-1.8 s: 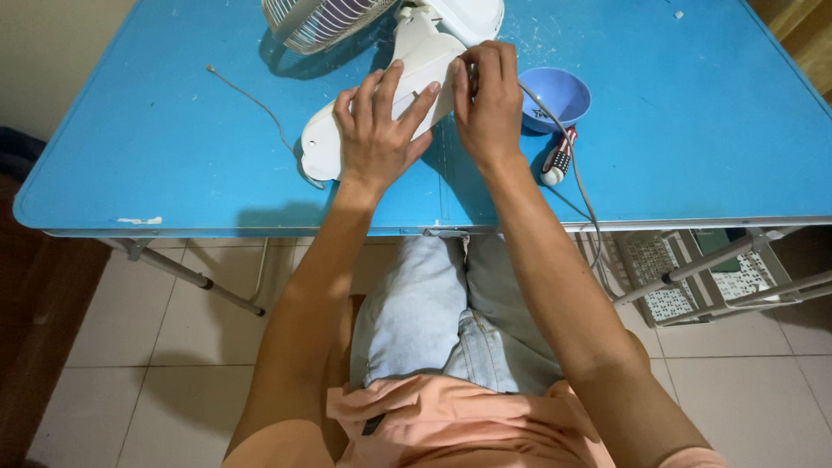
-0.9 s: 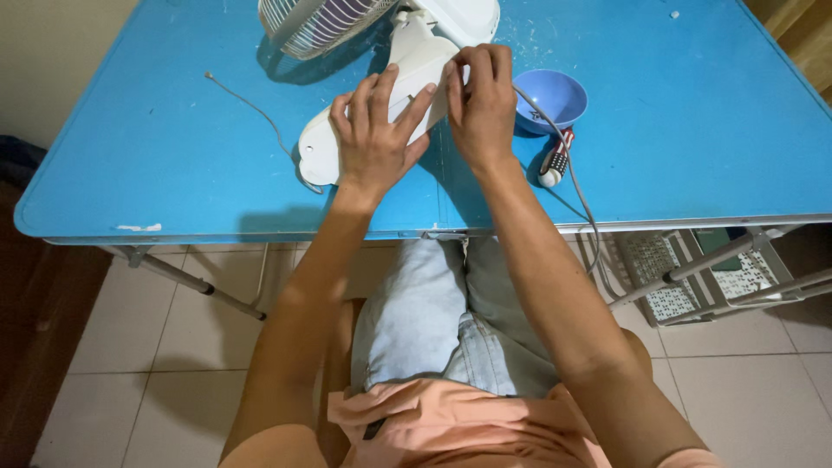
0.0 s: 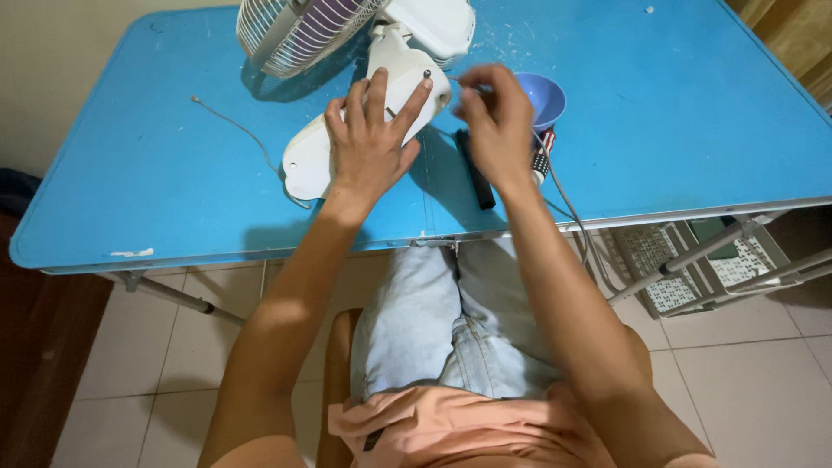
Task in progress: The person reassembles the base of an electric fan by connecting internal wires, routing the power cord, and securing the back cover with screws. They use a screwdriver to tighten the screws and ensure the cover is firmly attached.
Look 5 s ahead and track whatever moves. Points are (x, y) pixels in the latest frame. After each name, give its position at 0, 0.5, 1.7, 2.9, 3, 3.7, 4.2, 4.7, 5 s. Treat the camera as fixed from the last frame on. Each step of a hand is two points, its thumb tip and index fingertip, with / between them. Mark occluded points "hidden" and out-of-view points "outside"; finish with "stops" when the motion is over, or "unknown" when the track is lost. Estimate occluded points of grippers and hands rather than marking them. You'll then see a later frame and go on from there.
white electric fan: (374, 65) (381, 60) (378, 56) (373, 54) (373, 45) (365, 54) stops
stars-and-stripes screwdriver: (545, 146) (550, 143) (499, 124) (482, 118) (480, 104) (453, 130) (472, 117) (450, 130) (438, 136)
left hand: (408, 136)/(428, 80) (412, 136)/(433, 81) (410, 136)/(422, 77) (404, 137)/(414, 79) (407, 136)/(411, 79) (409, 143)/(417, 85) (412, 144)/(419, 89) (409, 138)/(413, 88) (407, 143)/(411, 87)
right hand: (462, 96)/(464, 85) (516, 192)/(527, 167) (523, 158)/(542, 135) (498, 135)/(506, 108) (503, 107)/(520, 74) (454, 172)/(476, 128) (488, 157)/(506, 118) (458, 175)/(470, 132) (445, 188)/(454, 149)

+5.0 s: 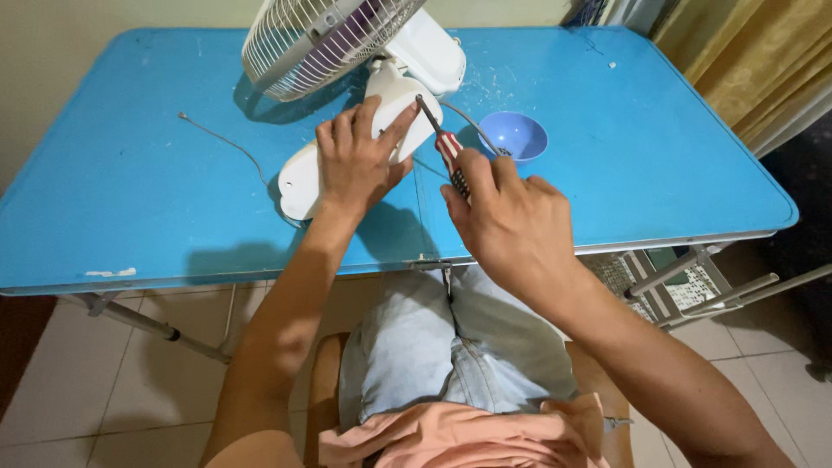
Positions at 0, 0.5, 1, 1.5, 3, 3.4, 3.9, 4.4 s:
stars-and-stripes screwdriver: (449, 148) (466, 130) (464, 127) (459, 122) (448, 125) (460, 114) (447, 128) (461, 115)
right hand: (454, 197)/(465, 159) (473, 166)/(489, 119) (469, 158)/(496, 113) (475, 157)/(484, 117) (461, 155)/(479, 103) (467, 144)/(491, 89) (458, 156)/(463, 100) (467, 149)/(488, 90)

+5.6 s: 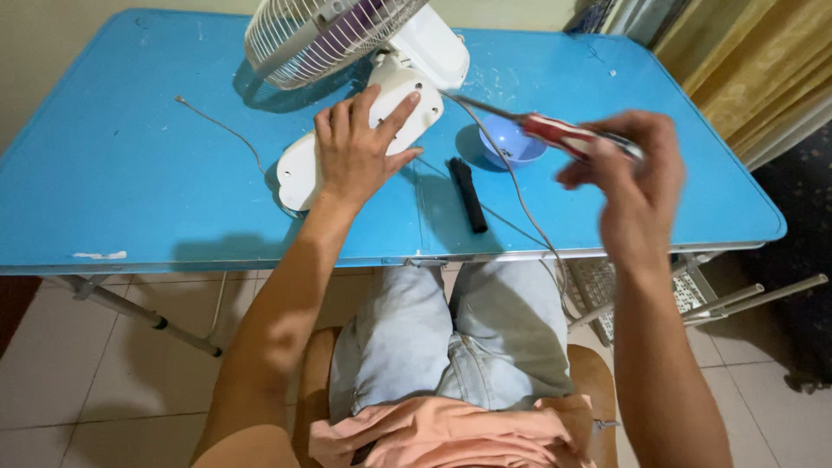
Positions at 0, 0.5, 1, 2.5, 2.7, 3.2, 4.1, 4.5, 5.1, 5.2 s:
white electric fan: (376, 73) (386, 73) (387, 71) (379, 73) (388, 76) (389, 73) (393, 71) (388, 75) stops
stars-and-stripes screwdriver: (546, 129) (592, 204) (574, 185) hidden (567, 185) stops
small metal screw: hidden hidden hidden hidden hidden hidden (462, 117) (444, 116) stops
left hand: (417, 156)/(416, 96) (418, 148)/(427, 103) (419, 147)/(427, 108) (416, 147)/(428, 114) (421, 147)/(432, 115) (422, 144)/(432, 111) (424, 142)/(432, 102) (424, 140)/(430, 106) stops
right hand: (602, 146)/(607, 128) (597, 224)/(606, 206) (570, 185)/(576, 172) (503, 130)/(504, 121) (513, 128)/(514, 125) (506, 147)/(499, 139) (469, 124)/(470, 115) (452, 123)/(452, 115) stops

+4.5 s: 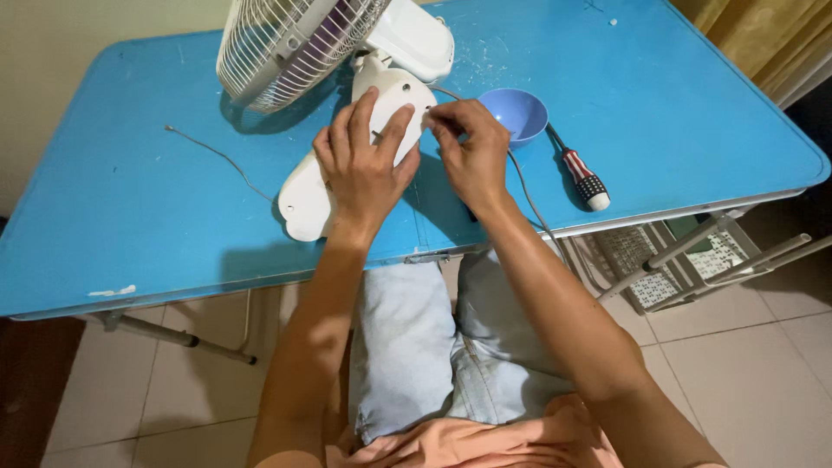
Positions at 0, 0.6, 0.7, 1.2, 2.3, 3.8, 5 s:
left hand: (410, 142)/(409, 108) (410, 143)/(410, 110) (410, 143)/(410, 110) (411, 146)/(410, 111) (408, 165)/(395, 103) (384, 170)/(396, 113) (385, 169)/(397, 114)
right hand: (437, 121)/(435, 111) (433, 120)/(437, 112) (433, 120)/(438, 113) (430, 117)/(438, 111) (427, 123)/(432, 117) (423, 116)/(428, 106) (422, 110)/(430, 99)

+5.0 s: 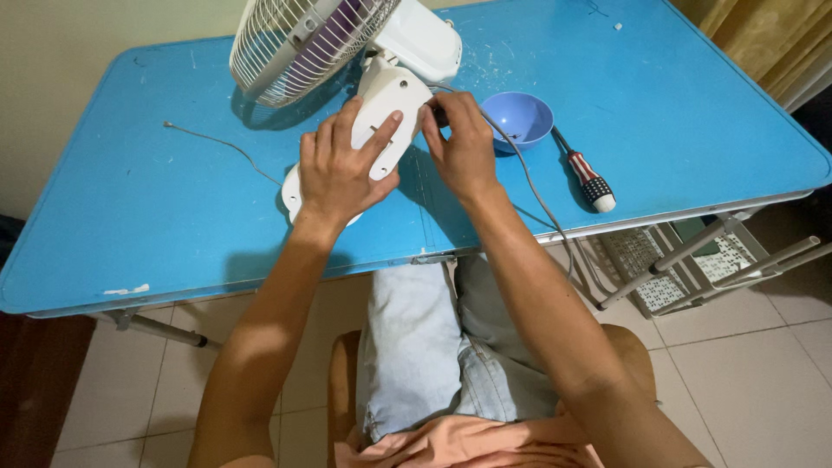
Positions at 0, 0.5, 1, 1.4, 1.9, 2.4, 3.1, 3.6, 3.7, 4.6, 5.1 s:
stars-and-stripes screwdriver: (580, 166) (580, 166) (580, 166) (580, 166) (580, 166) (579, 164) (511, 180) (502, 170) (502, 170) (466, 149) (468, 148)
right hand: (425, 109)/(433, 99) (427, 119)/(429, 101) (427, 120)/(428, 103) (423, 118)/(429, 106) (448, 135)/(458, 128) (583, 191)/(604, 167) (536, 205)/(542, 182) (525, 194)/(530, 174) (525, 194)/(530, 174) (477, 181)/(494, 140) (489, 181)/(509, 129)

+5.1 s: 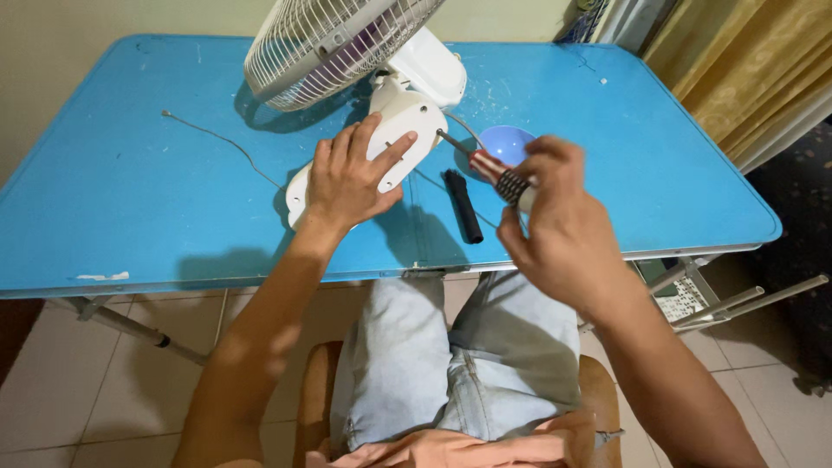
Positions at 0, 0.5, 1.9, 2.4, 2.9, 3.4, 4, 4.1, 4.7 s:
right hand: (502, 199)/(527, 154) (510, 178)/(545, 137) (500, 188)/(533, 155) (498, 194)/(530, 147) (508, 178)/(542, 141) (506, 187)/(525, 160) (499, 196)/(523, 151) (498, 186)/(522, 149) (487, 191)/(504, 173)

